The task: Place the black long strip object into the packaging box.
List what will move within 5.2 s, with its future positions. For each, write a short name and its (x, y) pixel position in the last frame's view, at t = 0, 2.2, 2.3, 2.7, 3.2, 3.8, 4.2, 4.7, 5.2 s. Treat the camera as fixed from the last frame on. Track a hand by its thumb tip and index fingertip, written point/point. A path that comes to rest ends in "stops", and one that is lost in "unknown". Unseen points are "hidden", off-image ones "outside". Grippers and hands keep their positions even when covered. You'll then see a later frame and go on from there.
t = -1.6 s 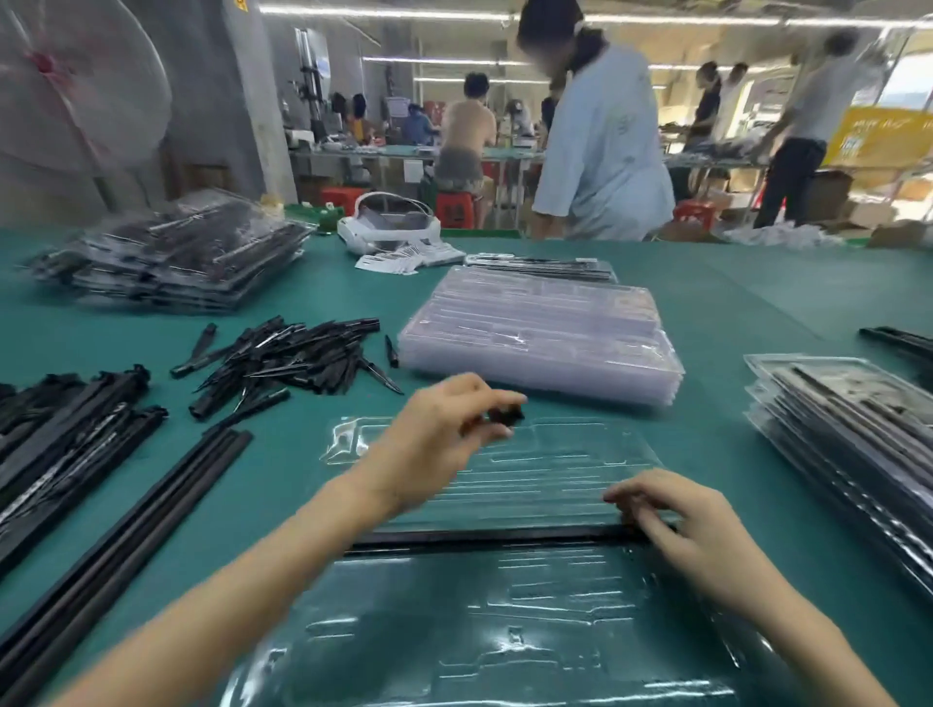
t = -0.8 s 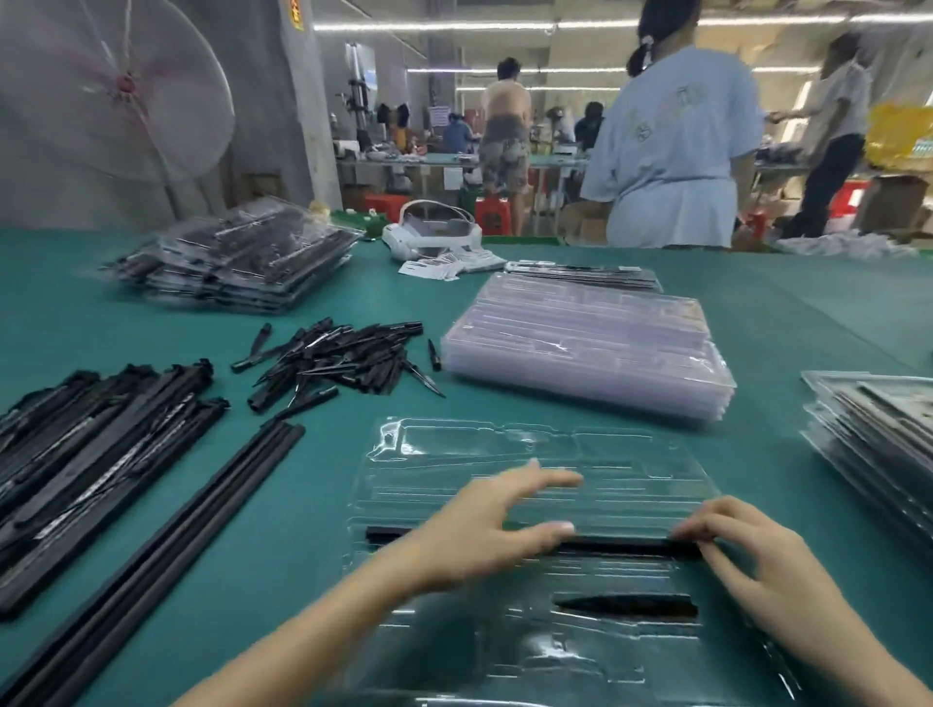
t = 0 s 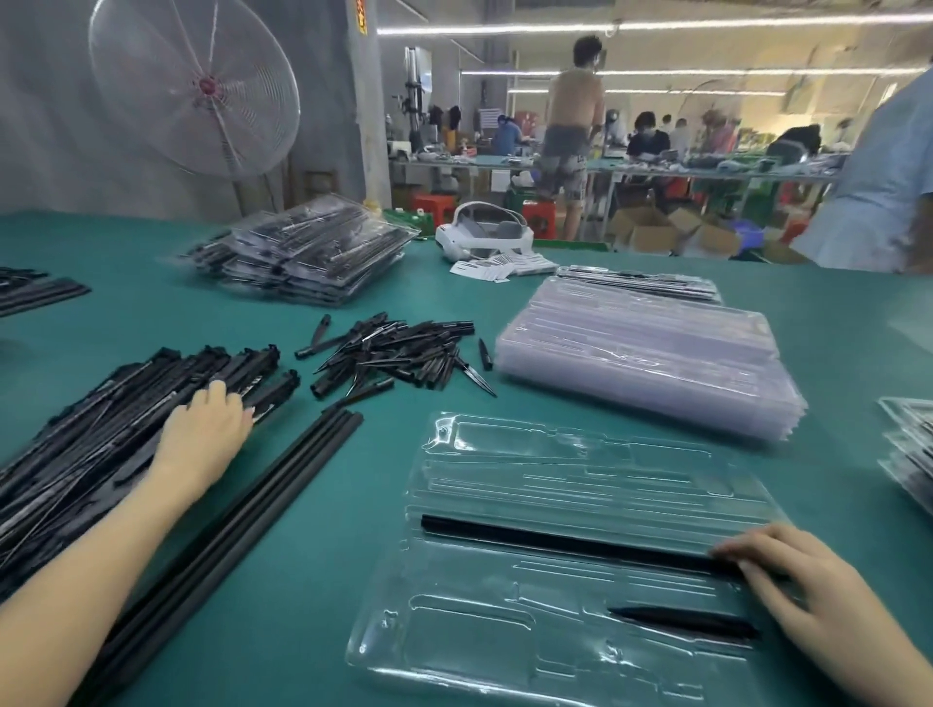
black folding LED light bar: (168, 459) hidden (584, 538) (570, 556) (586, 559) (585, 556) (585, 567) (589, 573) (583, 562)
black cable with inline controller: hidden hidden (761, 474) (666, 536) (869, 589) (852, 568) (856, 571) (850, 575) (682, 536)

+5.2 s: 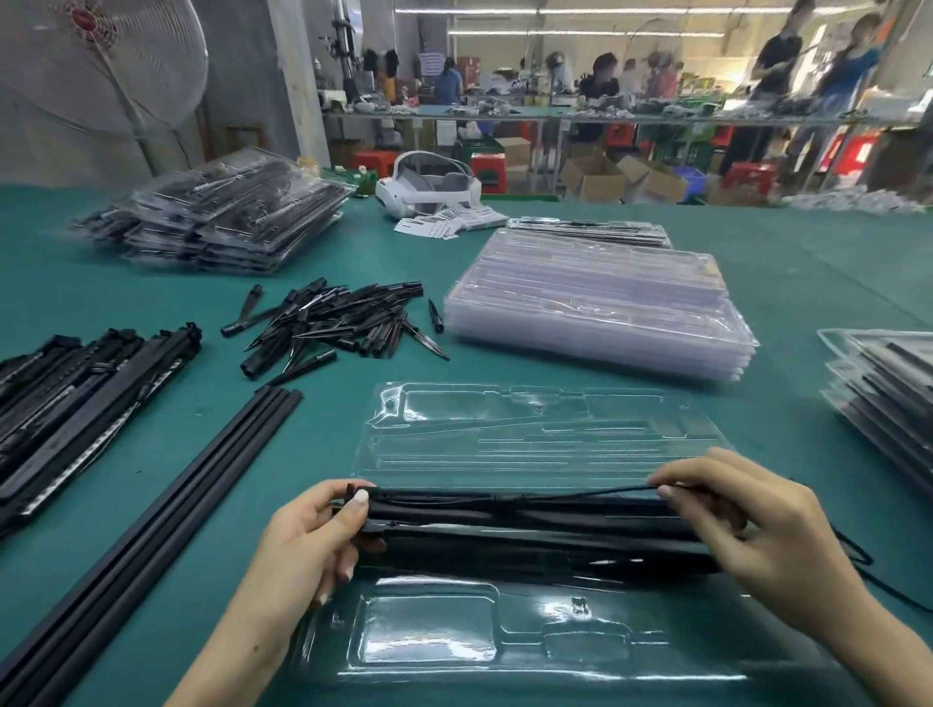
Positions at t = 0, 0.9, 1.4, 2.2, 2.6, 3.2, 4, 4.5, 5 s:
black folding LED light bar: (542, 528) (550, 503) (533, 516) (534, 535) (537, 546) (537, 536) (505, 523) (497, 518) (514, 512)
black cable with inline controller: (641, 488) (795, 511) (718, 475) (719, 486) (726, 493) (721, 492) (682, 483) (715, 514) (706, 511)
left hand: (364, 494)/(379, 489) (338, 484)/(351, 465) (343, 498)/(354, 476) (370, 517)/(360, 496) (371, 505)/(397, 486) (438, 520)/(453, 459) (394, 507)/(426, 454) (384, 499)/(419, 455) (528, 511)/(562, 452)
right hand: (661, 493)/(649, 492) (743, 436)/(710, 454) (700, 528)/(703, 501) (686, 544)/(732, 516) (694, 546)/(731, 517) (695, 544)/(730, 519) (648, 521)/(680, 508) (645, 524)/(705, 543) (651, 522)/(693, 527)

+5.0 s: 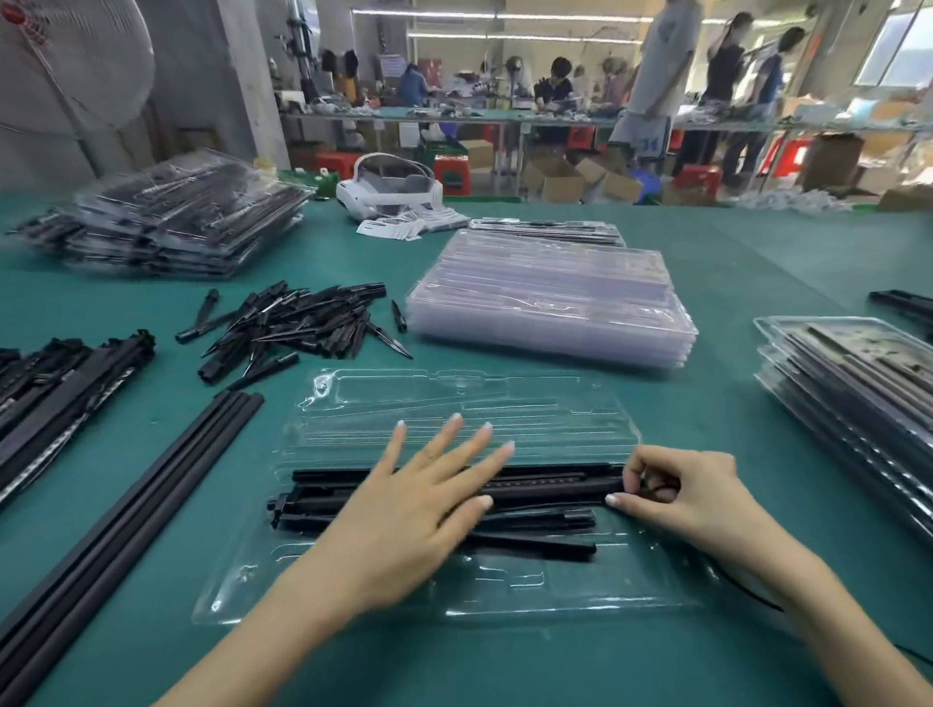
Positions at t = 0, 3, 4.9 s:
black folding LED light bar: (474, 499) hidden (447, 502)
black cable with inline controller: (659, 491) (705, 493) (643, 413)

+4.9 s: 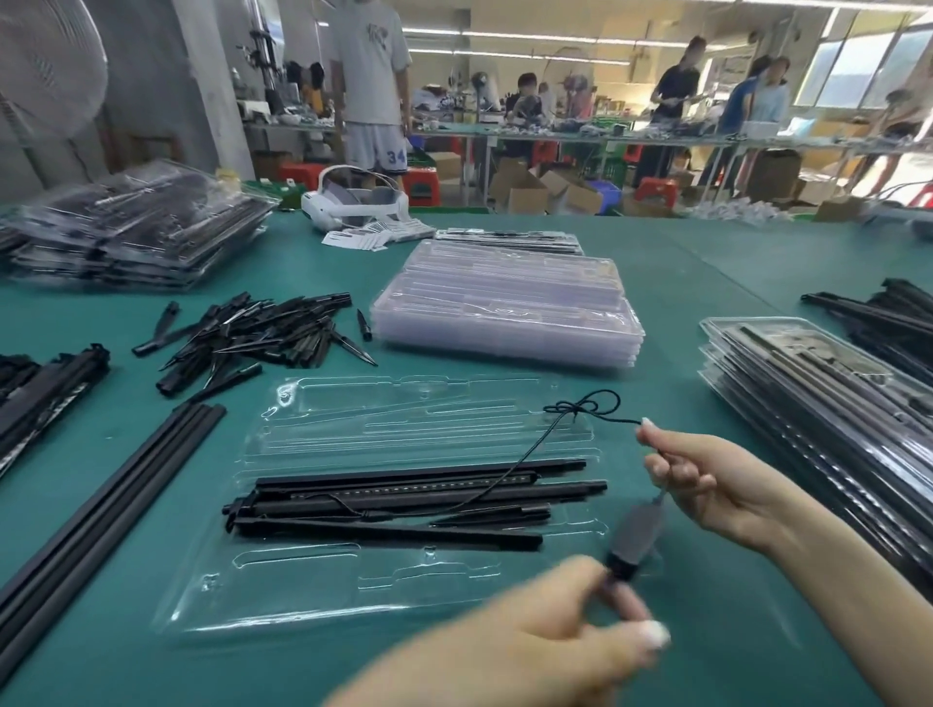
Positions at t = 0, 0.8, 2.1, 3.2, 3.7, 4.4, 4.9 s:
black cable with inline controller: (598, 411) (524, 533) (554, 584) (576, 587) (626, 534) (668, 513) (656, 532)
left hand: (602, 566)/(593, 564) (328, 550)/(351, 513) (437, 577)/(453, 582) (445, 605)/(462, 589) (545, 548)/(554, 469) (545, 547)/(553, 473) (543, 542)/(562, 483)
right hand: (630, 433)/(631, 440) (561, 490)/(562, 483) (592, 553)/(597, 548) (614, 474)/(597, 475) (658, 492)/(622, 471) (672, 487)/(632, 470) (651, 540)/(622, 489)

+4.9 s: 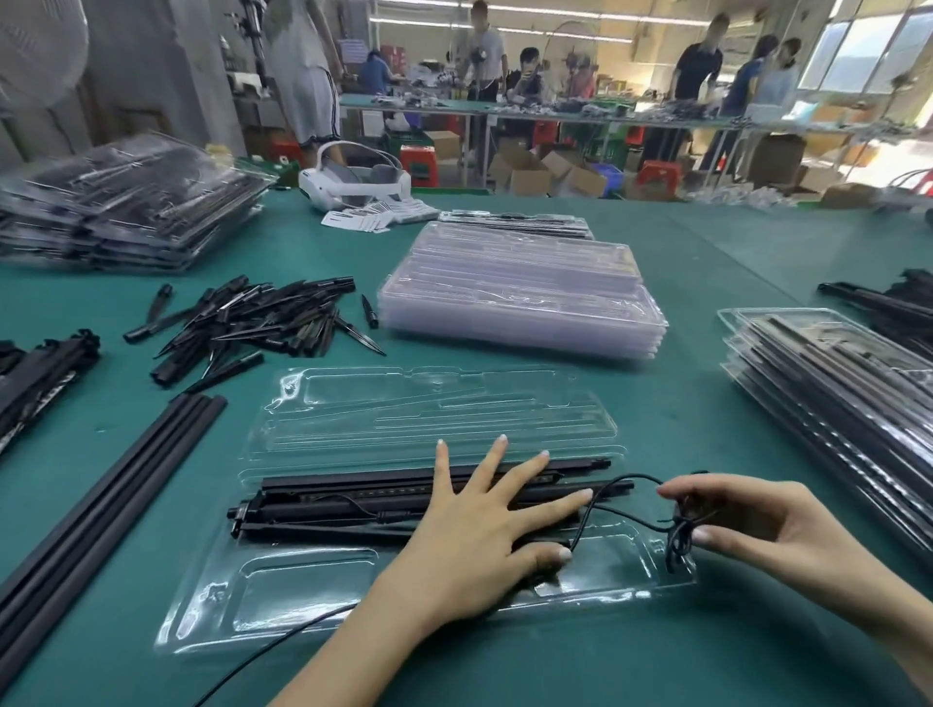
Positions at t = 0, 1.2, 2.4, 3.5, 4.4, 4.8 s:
black cable with inline controller: (674, 528) (573, 580) (605, 578) (622, 569) (612, 568) (589, 570)
left hand: (573, 547)/(592, 484) (558, 520)/(596, 491) (595, 573)/(631, 528) (616, 570)/(630, 538) (604, 607)/(611, 599) (544, 578)/(599, 564)
right hand: (692, 547)/(660, 492) (579, 563)/(570, 566) (620, 589)/(622, 588) (636, 577)/(624, 539) (625, 572)/(609, 544) (646, 585)/(564, 554)

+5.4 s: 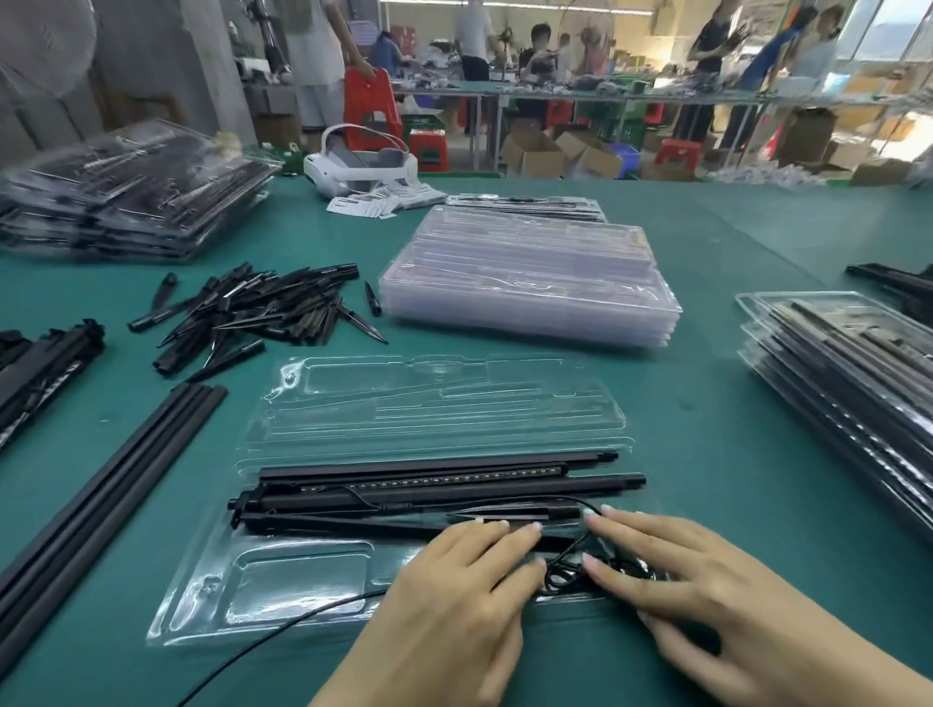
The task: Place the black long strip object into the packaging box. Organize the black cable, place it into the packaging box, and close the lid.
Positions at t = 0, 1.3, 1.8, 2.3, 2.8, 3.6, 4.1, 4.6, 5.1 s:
black cable with inline controller: (566, 574) (454, 588) (448, 587) (446, 592) (459, 585) (541, 577) stops
clear plastic clamshell box: (434, 488) (434, 488) (434, 488) (438, 489) (449, 464) (429, 529) (420, 527) (397, 527) (409, 531)
right hand: (643, 593)/(577, 561) (605, 575)/(572, 570) (597, 581)/(577, 575) (601, 605)/(568, 577) (627, 578)/(581, 557) (665, 619)/(622, 556) (626, 526)/(593, 453) (601, 543)/(561, 473) (639, 592)/(607, 534)

